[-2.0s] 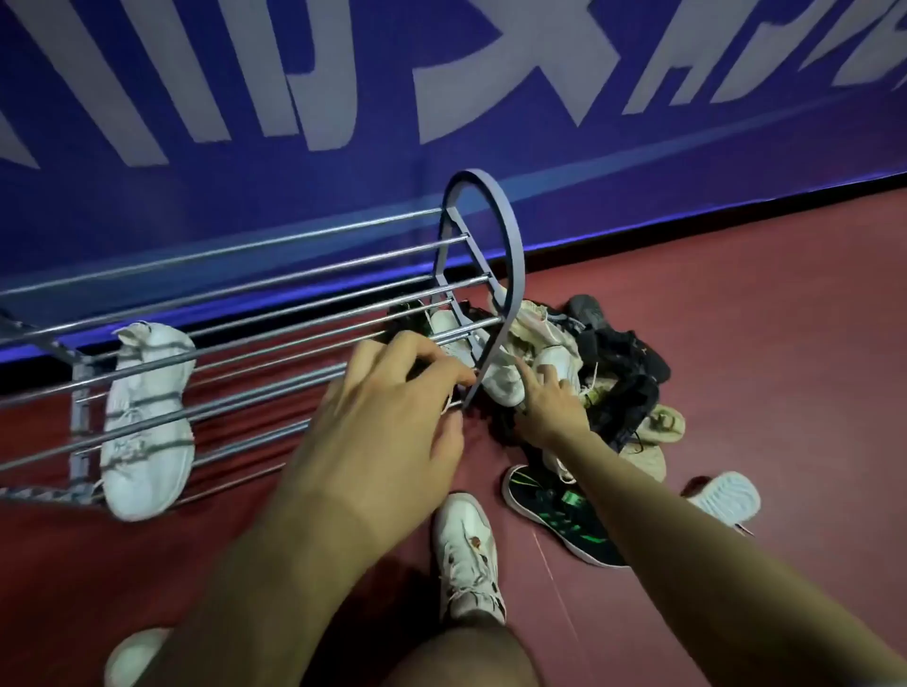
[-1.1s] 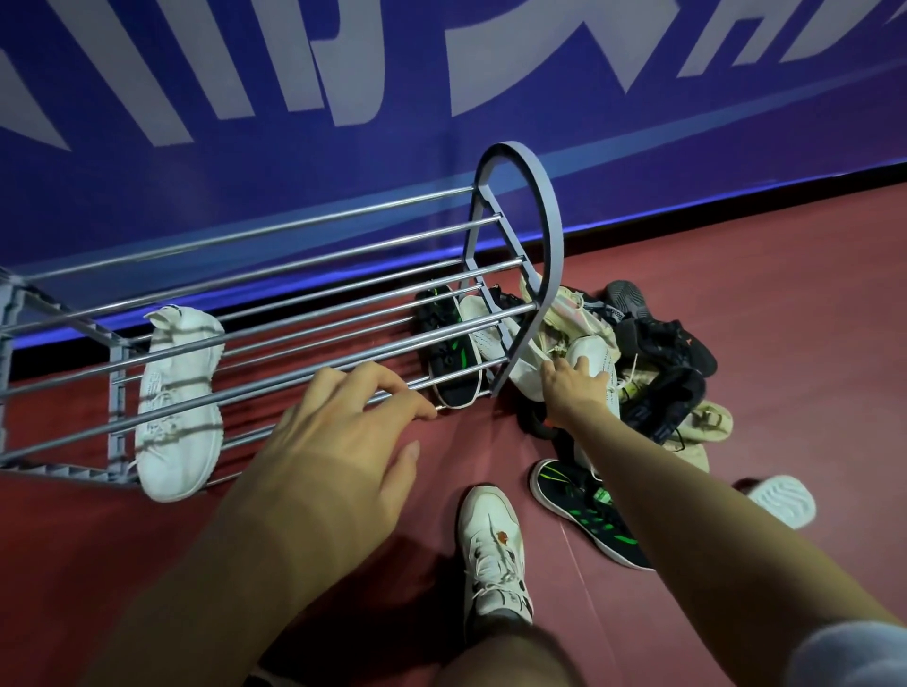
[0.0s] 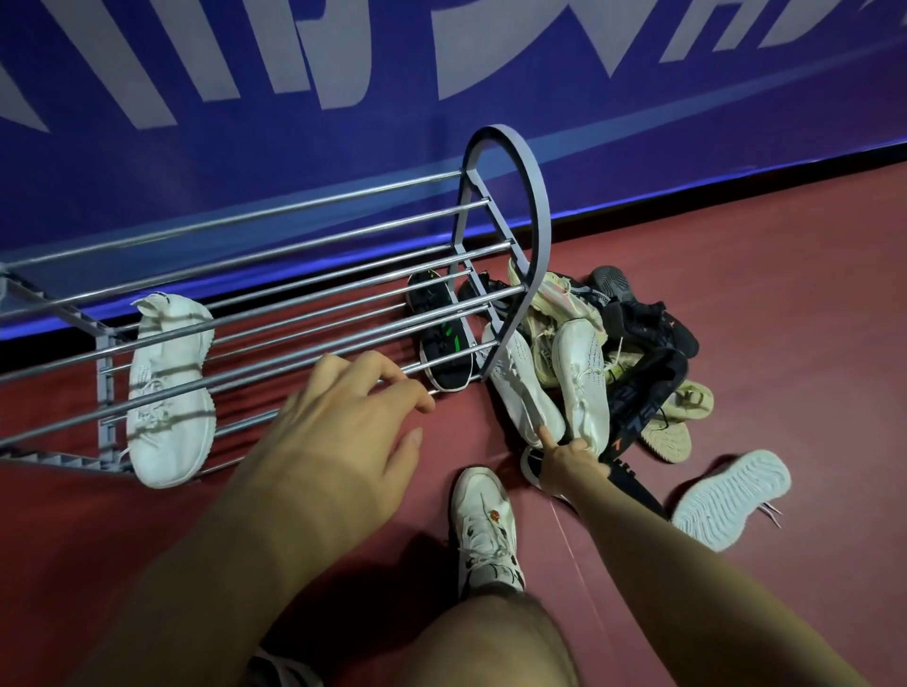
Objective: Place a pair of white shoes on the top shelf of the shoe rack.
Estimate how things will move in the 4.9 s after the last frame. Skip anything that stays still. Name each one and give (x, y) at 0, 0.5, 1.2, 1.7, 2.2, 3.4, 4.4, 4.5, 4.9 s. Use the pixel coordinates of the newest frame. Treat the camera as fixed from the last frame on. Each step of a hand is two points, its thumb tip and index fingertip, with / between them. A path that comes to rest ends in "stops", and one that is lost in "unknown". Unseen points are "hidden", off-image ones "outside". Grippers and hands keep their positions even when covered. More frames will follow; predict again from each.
white sneaker with green heel stripe: (522, 385) (532, 402) (515, 528) (356, 658) (111, 646) outside outside outside outside
white sneaker with green heel stripe: (581, 384) (588, 385) (523, 424) (404, 434) (185, 406) (137, 317) (85, 306) (92, 299) (104, 312)
left hand: (425, 426)/(437, 398) (436, 423)/(451, 395) (368, 455)/(385, 432) (281, 564)/(308, 497) (201, 604)/(186, 458) outside (2, 528)/outside (2, 526)/outside (56, 532)/(52, 443)
right hand: (546, 473)/(539, 427) (565, 449)/(569, 425) (541, 495)/(551, 449) (478, 518)/(476, 441) (388, 524)/(369, 469) (134, 444)/(156, 349) (47, 414)/(88, 368) (80, 408)/(111, 364) (125, 409)/(148, 360)

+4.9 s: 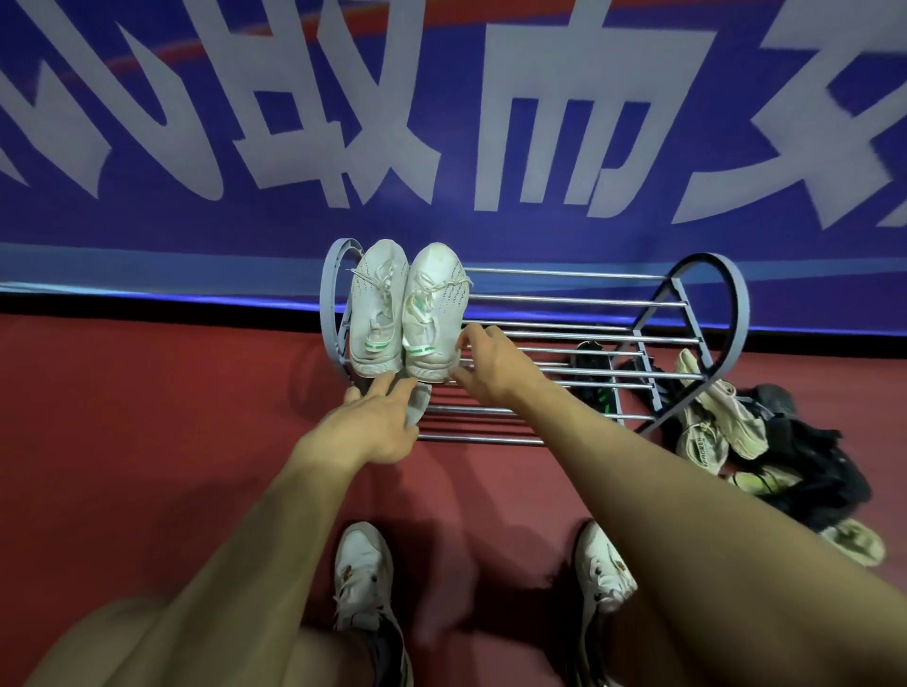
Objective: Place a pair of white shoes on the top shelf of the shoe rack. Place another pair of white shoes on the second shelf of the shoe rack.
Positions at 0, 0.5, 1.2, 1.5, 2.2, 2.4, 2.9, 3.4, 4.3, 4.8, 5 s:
plain white sneaker: (888, 677) (888, 677) (888, 677) (901, 668) (858, 613) (851, 613) (854, 609) (853, 531) (524, 442) (470, 385) (469, 388)
left hand: (414, 426)/(412, 377) (591, 461)/(584, 399) (727, 526)/(729, 498) (711, 535)/(718, 515) (678, 535)/(685, 515) (662, 538)/(669, 519) (649, 537)/(655, 523) (598, 504)/(605, 474) (403, 497)/(407, 462) (429, 439)/(423, 401) (431, 435)/(426, 409)
right hand: (452, 371)/(465, 347) (764, 428)/(759, 421) outside/(879, 667) outside/(849, 674) (803, 652)/(803, 615) (796, 653)/(812, 615) (771, 628)/(818, 597) (773, 586)/(822, 514) (501, 539)/(494, 456) (441, 444)/(441, 414) (442, 449)/(444, 411)

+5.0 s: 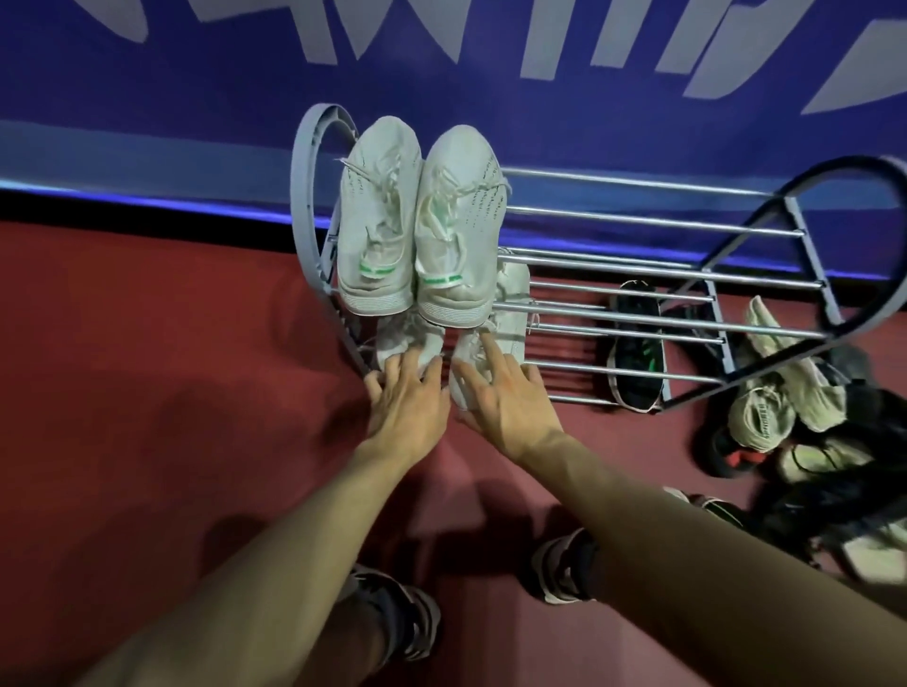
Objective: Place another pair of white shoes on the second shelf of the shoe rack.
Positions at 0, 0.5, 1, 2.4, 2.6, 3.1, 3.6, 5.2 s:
plain white sneaker: (407, 340) (405, 337) (408, 344) (401, 396) (409, 396) (456, 382) (511, 361) (529, 349)
plain white sneaker: (495, 333) (494, 342) (486, 349) (417, 494) (426, 484) (448, 465) (439, 412) (466, 369)
left hand: (444, 391)/(438, 357) (470, 367)/(443, 338) (450, 372)/(448, 356) (378, 473)/(401, 447) (380, 471)/(398, 449) (379, 454)/(404, 408) (440, 457)/(442, 402) (478, 447)/(488, 427)
right hand: (459, 410)/(462, 362) (521, 421)/(518, 390) (546, 428)/(543, 392) (474, 438)/(448, 361) (491, 426)/(486, 384) (499, 436)/(516, 420) (514, 422)/(533, 415) (533, 428)/(520, 408)

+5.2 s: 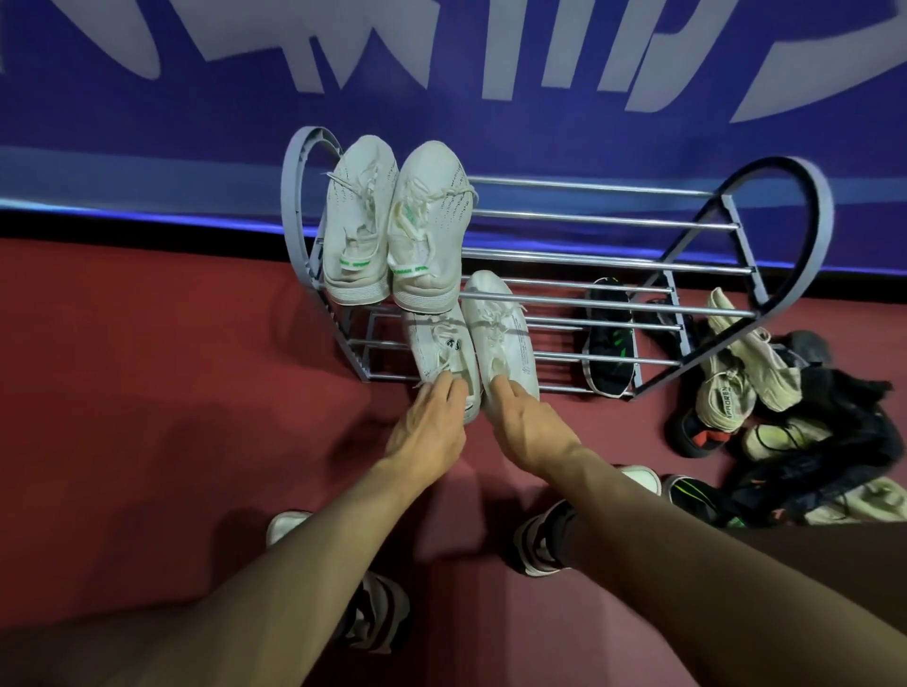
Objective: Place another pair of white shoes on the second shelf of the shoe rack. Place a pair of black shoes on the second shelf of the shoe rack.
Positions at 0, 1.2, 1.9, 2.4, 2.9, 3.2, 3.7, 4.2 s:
plain white sneaker: (500, 337) (427, 329) (430, 320) stops
plain white sneaker: (442, 354) (369, 334) (366, 333) (366, 333) (366, 333) (366, 333) (366, 333) hidden
left hand: (453, 422)/(461, 404) (358, 379)/(376, 348) (355, 419)/(380, 393) (362, 411)/(374, 362) (438, 424)/(456, 389) (568, 412)/(591, 384) (673, 421)/(690, 402) (678, 462)/(699, 455)
right hand: (502, 404)/(492, 389) (374, 371)/(395, 350) (434, 407)/(422, 386) (429, 405)/(426, 374) (542, 413)/(538, 380) (801, 405)/(787, 390) (855, 548)/(866, 528) (789, 565)/(787, 538)

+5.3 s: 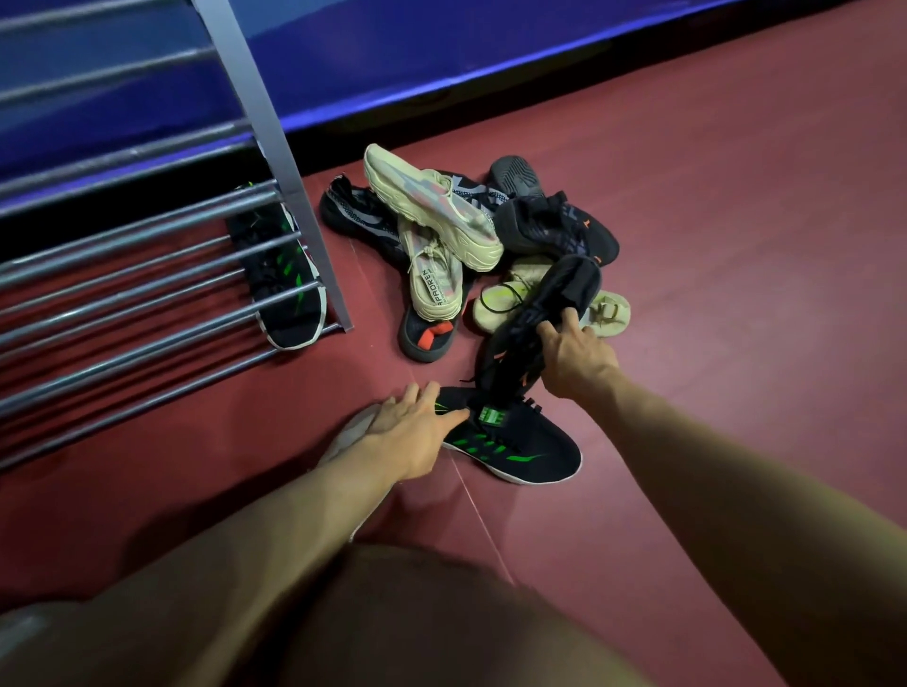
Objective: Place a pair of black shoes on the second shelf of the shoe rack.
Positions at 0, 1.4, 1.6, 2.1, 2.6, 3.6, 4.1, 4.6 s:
black sneaker with orange marks: (534, 327) (547, 353) (547, 348) (555, 362) (527, 371) stops
black sneaker with orange marks: (556, 231) (556, 231) (556, 231) (556, 231) (556, 231) (556, 231) (558, 218) (626, 299)
black sneaker with green stripes: (503, 438) (503, 450) (499, 445) (467, 417) stops
left hand: (419, 439)/(467, 402) (439, 429)/(471, 410) (412, 440)/(445, 394) (452, 398)/(465, 349) (443, 395)/(458, 351) stops
right hand: (553, 359)/(548, 333) (554, 372)/(545, 343) (557, 360)/(547, 337) (570, 380)/(556, 349) (547, 314)/(542, 317) (534, 287)/(528, 268) (555, 254)/(552, 250) (582, 296)/(573, 279)

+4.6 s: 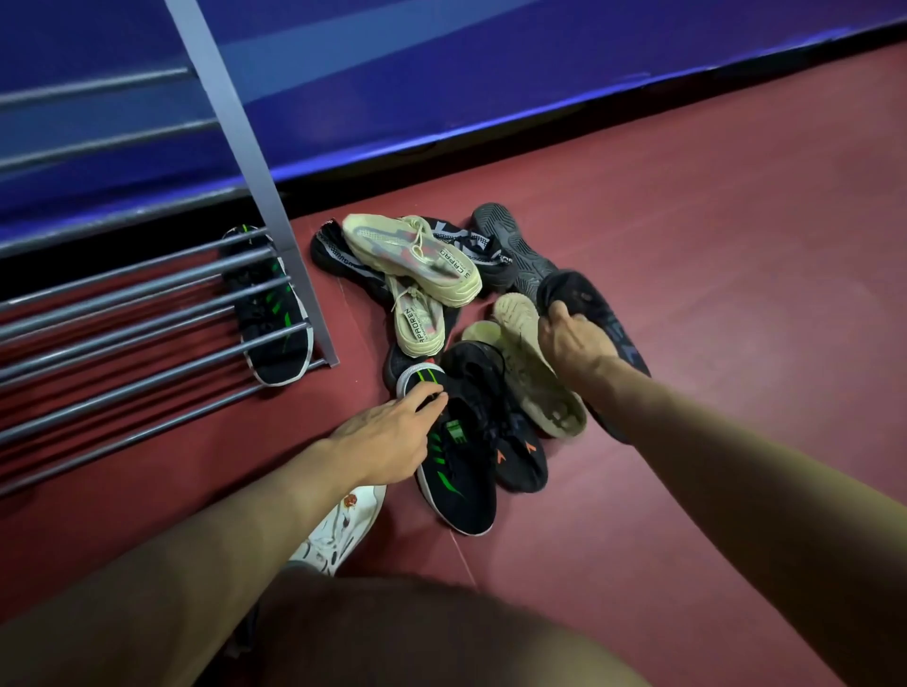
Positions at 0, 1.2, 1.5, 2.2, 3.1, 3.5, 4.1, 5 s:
black sneaker with orange marks: (496, 415) (489, 403) (308, 654) outside (11, 450) (56, 425) (53, 386) (80, 300)
black sneaker with orange marks: (598, 340) (545, 320) (380, 472) (25, 497) (142, 388) (175, 382) (194, 333) (211, 266)
black sneaker with green stripes: (451, 450) (432, 457) stops
left hand: (422, 432)/(443, 388) (313, 470)/(329, 358) (202, 588)/(113, 409) (42, 661)/outside (115, 528)/(52, 456) (142, 526)/(104, 457) (144, 505)/(96, 487) (179, 403)/(146, 373)
right hand: (556, 338)/(548, 321) (490, 317)/(484, 315) (271, 480)/(283, 479) outside (96, 456)/(100, 450) (157, 468)/(149, 436) (200, 444)/(180, 425) (239, 363)/(220, 349)

